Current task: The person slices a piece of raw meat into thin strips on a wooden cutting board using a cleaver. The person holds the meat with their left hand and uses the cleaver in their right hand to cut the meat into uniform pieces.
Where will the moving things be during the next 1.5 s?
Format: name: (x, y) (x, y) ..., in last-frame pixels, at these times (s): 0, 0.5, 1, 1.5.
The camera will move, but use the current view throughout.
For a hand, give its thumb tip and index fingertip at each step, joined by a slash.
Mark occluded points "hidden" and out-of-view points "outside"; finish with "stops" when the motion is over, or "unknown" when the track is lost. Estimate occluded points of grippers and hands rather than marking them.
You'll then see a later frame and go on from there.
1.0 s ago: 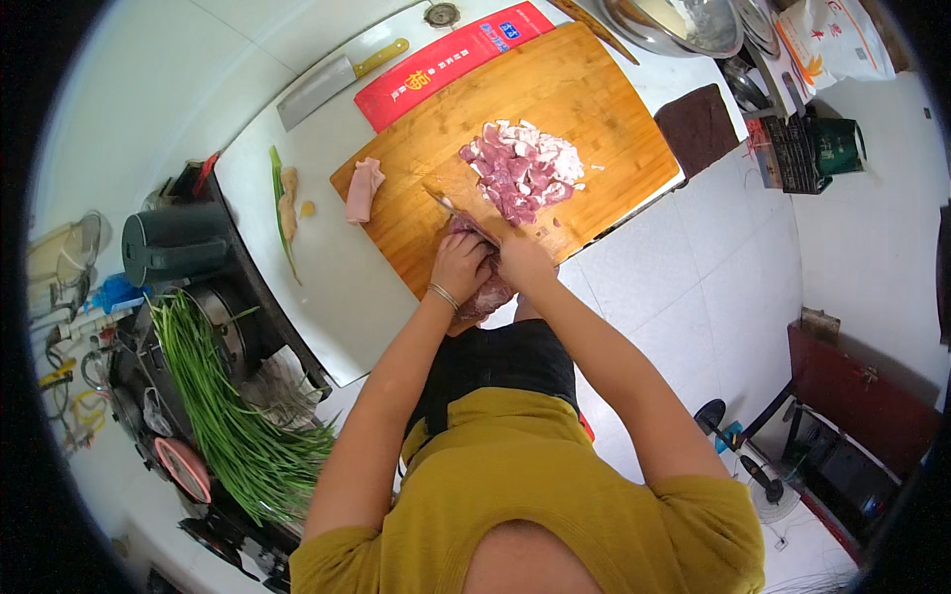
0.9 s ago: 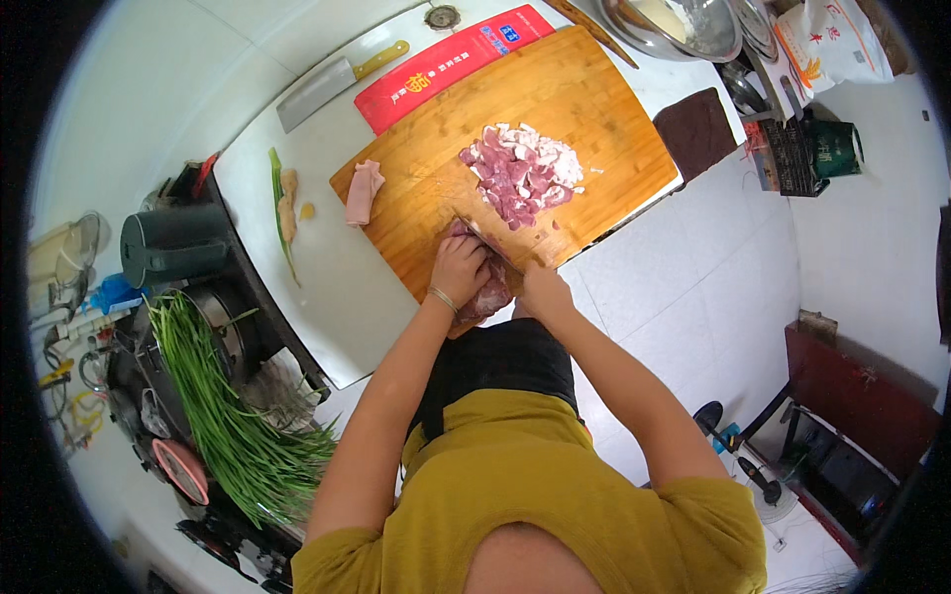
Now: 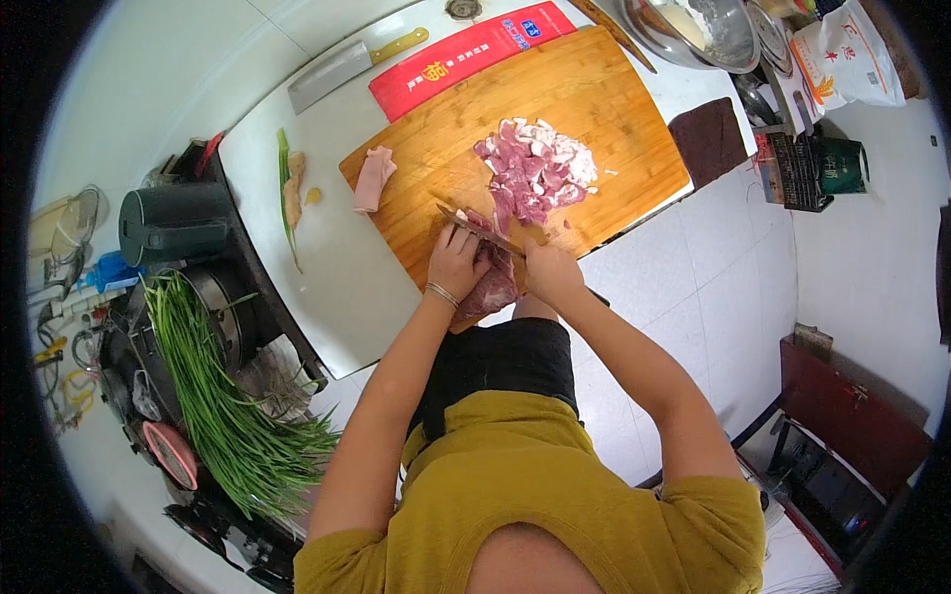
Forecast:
cleaver with a dark shiny blade: (481, 232) (488, 228) (460, 208) (450, 199)
right hand: (527, 262)/(528, 245) (527, 262)/(534, 253) (508, 240)/(511, 233) (502, 239)/(506, 231)

